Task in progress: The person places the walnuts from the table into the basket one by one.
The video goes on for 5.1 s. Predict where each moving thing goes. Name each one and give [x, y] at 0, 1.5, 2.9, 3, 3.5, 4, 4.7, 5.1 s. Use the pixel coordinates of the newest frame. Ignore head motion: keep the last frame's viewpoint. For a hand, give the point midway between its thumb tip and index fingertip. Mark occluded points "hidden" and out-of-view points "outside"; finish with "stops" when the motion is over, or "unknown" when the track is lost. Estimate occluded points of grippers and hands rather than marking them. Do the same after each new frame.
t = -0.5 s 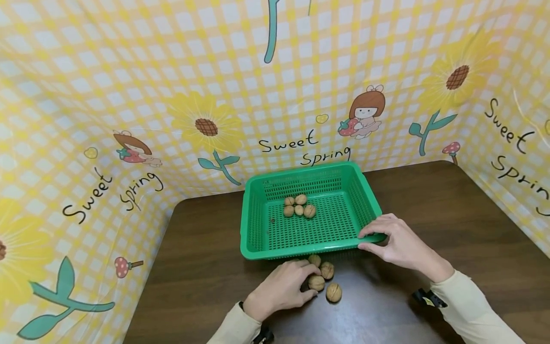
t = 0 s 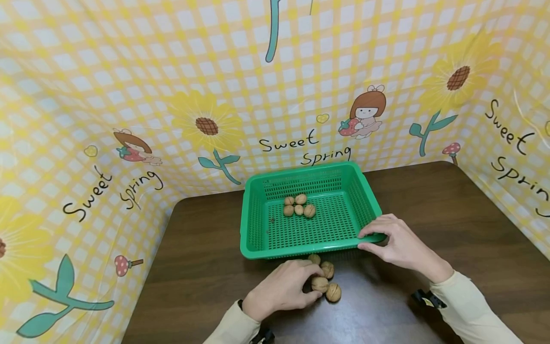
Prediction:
brown walnut: [320, 284] [311, 192] [294, 204] stops
left hand: [314, 285] [304, 193] [287, 195] [287, 194] [301, 187] [311, 221] [313, 273] [311, 270]

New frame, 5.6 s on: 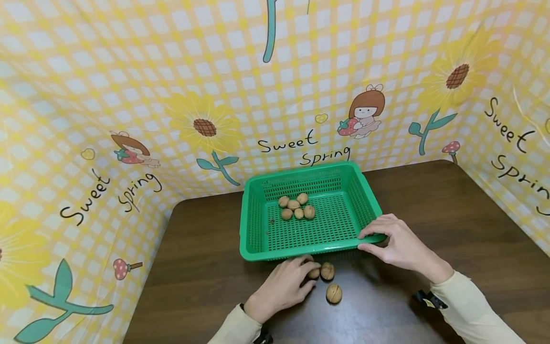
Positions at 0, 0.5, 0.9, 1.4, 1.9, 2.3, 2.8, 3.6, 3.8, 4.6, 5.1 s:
brown walnut: [314, 273] [316, 282] [326, 286] [330, 251] [314, 206] [304, 198] [304, 193] [305, 202] stops
left hand: [309, 273] [313, 281] [321, 287] [326, 251] [310, 206] [299, 198] [298, 192] [298, 200] [296, 200] [296, 188] [314, 213]

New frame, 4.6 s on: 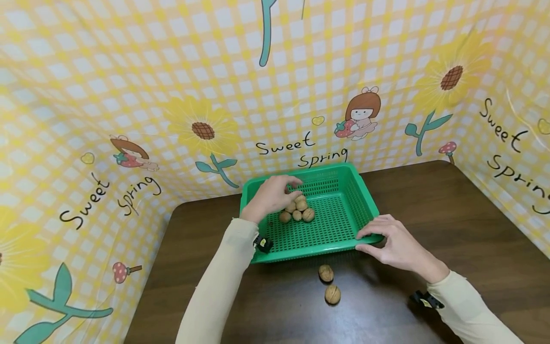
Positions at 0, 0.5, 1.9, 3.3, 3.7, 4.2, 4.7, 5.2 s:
brown walnut: [326, 273] [326, 273] [327, 278] [332, 285] [330, 257] [306, 199] [288, 191] [288, 197]
left hand: [294, 190] [312, 214] [320, 279] [327, 282] [325, 256] [300, 199] [282, 190] [282, 193]

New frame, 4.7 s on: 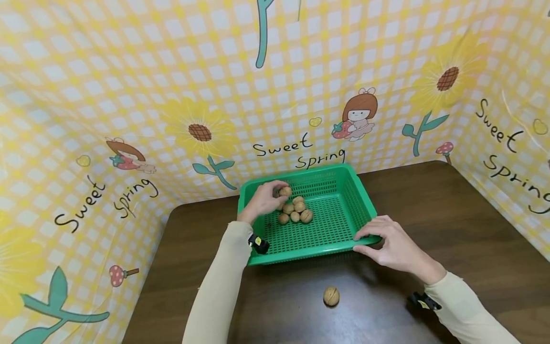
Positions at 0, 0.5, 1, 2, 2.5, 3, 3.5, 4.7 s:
brown walnut: [331, 296] [331, 296] [331, 296] [331, 296] [331, 296] [332, 296] [331, 299] [313, 210]
left hand: [280, 191] [280, 195] [277, 194] [315, 217] [338, 271] [334, 296] [326, 300] [311, 217]

